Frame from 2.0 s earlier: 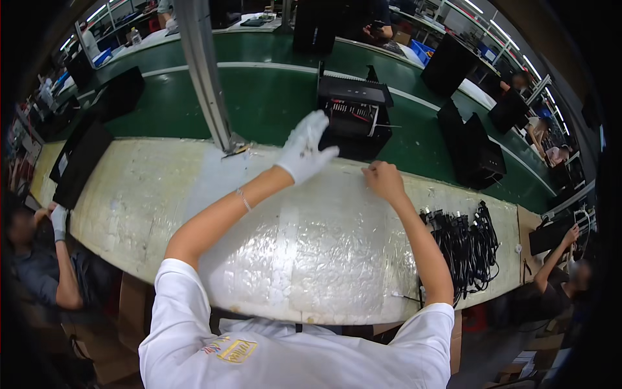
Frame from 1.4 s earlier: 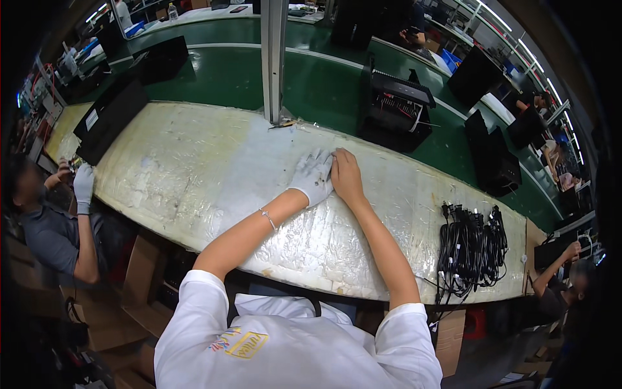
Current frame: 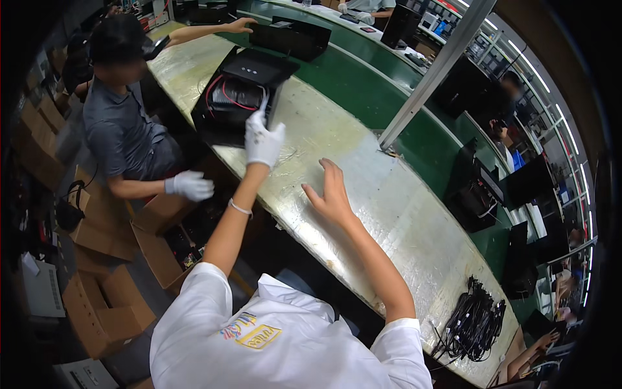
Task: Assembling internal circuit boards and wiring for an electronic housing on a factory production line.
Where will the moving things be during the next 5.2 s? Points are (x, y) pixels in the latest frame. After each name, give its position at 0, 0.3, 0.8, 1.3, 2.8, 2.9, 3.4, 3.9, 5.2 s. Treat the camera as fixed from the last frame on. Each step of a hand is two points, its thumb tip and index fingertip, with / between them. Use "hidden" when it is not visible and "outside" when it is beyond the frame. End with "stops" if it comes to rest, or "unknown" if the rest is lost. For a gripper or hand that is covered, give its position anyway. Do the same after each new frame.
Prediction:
black housing with metal fins: (239, 102) (294, 164) (354, 238) (409, 221) (419, 213) stops
black ribbed cover with circuit board: (258, 68) (308, 123) (395, 215) (440, 194) (370, 292) stops
bundled black power cord: hidden hidden hidden hidden (489, 331) (489, 327) (518, 310) (477, 248) (465, 231)
left hand: (281, 124)/(260, 112) (327, 217)/(324, 158) (363, 191)/(356, 176) (431, 165)/(414, 167) (327, 244)/(326, 240) (328, 246)/(326, 240) (377, 250)/(383, 240) (493, 259)/(493, 268) (463, 220)/(471, 216)
right hand: (309, 186)/(322, 161) (324, 207)/(332, 174) (361, 289)/(376, 268) (463, 239)/(467, 226) (484, 342)/(479, 350) (482, 340)/(476, 350) (519, 321)/(518, 327) (489, 289)/(496, 272) (398, 287)/(396, 282)

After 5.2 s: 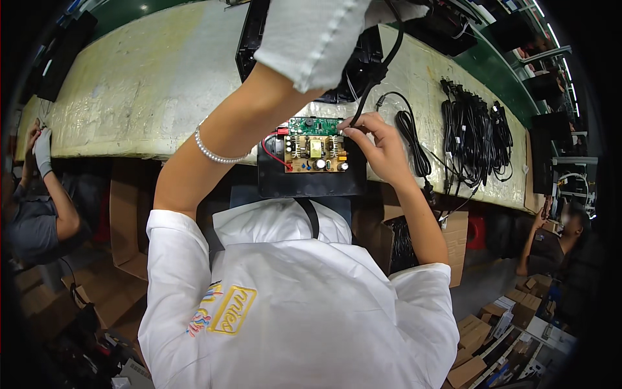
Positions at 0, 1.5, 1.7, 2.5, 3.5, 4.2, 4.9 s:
bundled black power cord: (394, 19) (366, 6) outside outside stops
thin white cable tie: hidden hidden hidden (359, 117) (368, 110) (366, 112) (350, 100)
left hand: outside outside outside (339, 121)/(343, 114) (333, 104)/(331, 104) (326, 109)/(330, 104) (339, 103)/(335, 102)
right hand: (350, 131)/(344, 127) (348, 141)/(350, 133) (407, 95)/(407, 93) (372, 115)/(371, 117) (378, 116)/(380, 113) (375, 118)/(380, 115) (357, 114)/(357, 106)

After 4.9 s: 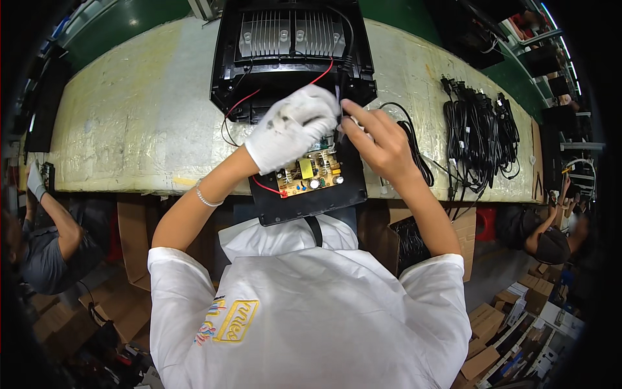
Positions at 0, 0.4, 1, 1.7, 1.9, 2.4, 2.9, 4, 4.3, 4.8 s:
black ribbed cover with circuit board: (309, 177) (309, 177) (309, 177) (309, 177) (309, 177) (309, 177) (309, 177) (329, 166) (332, 160) (334, 160)
thin white cable tie: (341, 119) (358, 126) (355, 126) (366, 122) (374, 120) (361, 116) hidden hidden hidden hidden
left hand: (329, 125)/(326, 123) (338, 131)/(360, 120) (328, 140)/(353, 124) (350, 126)/(359, 121) (338, 118)/(335, 103) (356, 113)/(336, 98) (285, 227)/(288, 198) (295, 168)/(290, 144) (303, 150)/(294, 122) (298, 145)/(297, 119)
right hand: (351, 132)/(350, 125) (361, 130)/(364, 125) (361, 129)/(364, 124) (374, 126)/(373, 123) (387, 125)/(387, 122) (367, 125)/(378, 127) (381, 130)/(395, 120) (319, 119)/(292, 97) (328, 122)/(318, 114) (303, 98)/(298, 91)

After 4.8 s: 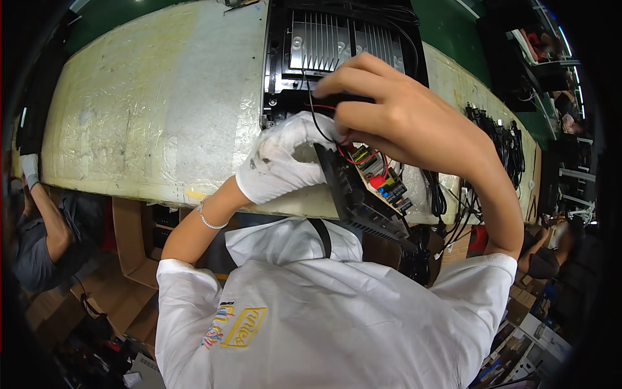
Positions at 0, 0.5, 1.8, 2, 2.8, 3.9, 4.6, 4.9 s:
black housing with metal fins: (340, 51) (340, 51) (340, 51) (340, 51) (333, 69) outside outside outside
black ribbed cover with circuit board: (365, 190) (370, 194) (367, 190) (363, 188) (362, 17) outside outside outside
black housing with metal fins: (37, 102) (37, 102) (37, 102) (37, 102) (37, 102) (37, 102) (65, 123) (89, 123)
black ribbed cover with circuit board: hidden hidden hidden hidden hidden hidden (39, 113) (60, 92)
left hand: (333, 172)/(335, 143) (336, 177)/(337, 149) (325, 173)/(328, 155) (331, 172)/(333, 144) (306, 35)/outside outside (73, 125)/(54, 145) (134, 98)/(110, 100)
right hand: (354, 130)/(351, 123) (369, 160)/(362, 153) (357, 140)/(359, 136) (368, 144)/(384, 123) outside (417, 23)/(434, 37) (189, 137)/(173, 97) (165, 125)/(160, 77)

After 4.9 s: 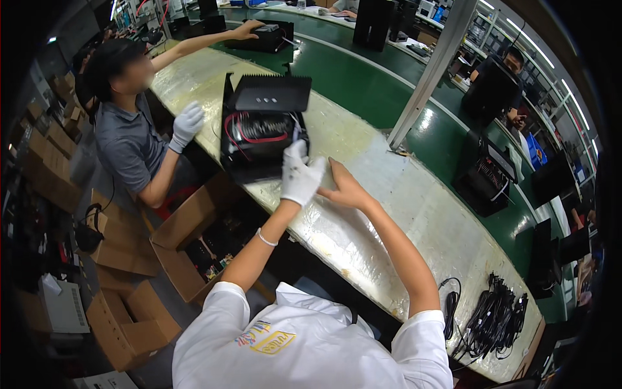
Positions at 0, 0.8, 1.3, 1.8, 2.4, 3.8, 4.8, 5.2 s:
bundled black power cord: (450, 311) (450, 311) (450, 311) (450, 311) (450, 311) (457, 220) (474, 239) (466, 216)
black housing with metal fins: (262, 134) (358, 234) (418, 233) (434, 223) stops
black ribbed cover with circuit board: (269, 94) (387, 212) (447, 208) (444, 260) (378, 295) stops
left hand: (318, 158)/(300, 142) (366, 199)/(361, 185) (435, 188)/(420, 181) (413, 239)/(419, 224) (339, 305)/(356, 287) (483, 176)/(472, 186) (501, 221)/(486, 214) (489, 187)/(476, 163)
right hand: (317, 189)/(329, 159) (377, 287)/(396, 260) (442, 268)/(447, 251) (462, 279)/(474, 262) (445, 321)/(458, 311) (421, 301)/(417, 291) (412, 294)/(413, 291) (420, 293)/(423, 288)

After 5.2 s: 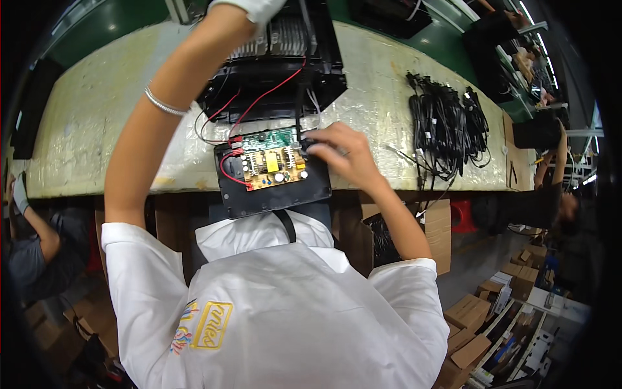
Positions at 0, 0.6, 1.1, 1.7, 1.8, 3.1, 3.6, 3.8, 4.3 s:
left hand: outside (287, 124)/(295, 116) (296, 125)/(311, 118) (309, 125)/(317, 121) (307, 125)/(313, 122) (316, 116)/(323, 112) (299, 125)/(322, 112) (301, 127)/(324, 115) (316, 124)/(333, 116)
right hand: (321, 143)/(320, 136) (355, 117)/(358, 114) (343, 118)/(339, 117) (327, 130)/(328, 127) (326, 131)/(328, 128) (324, 126)/(326, 119) (331, 124)/(334, 118) stops

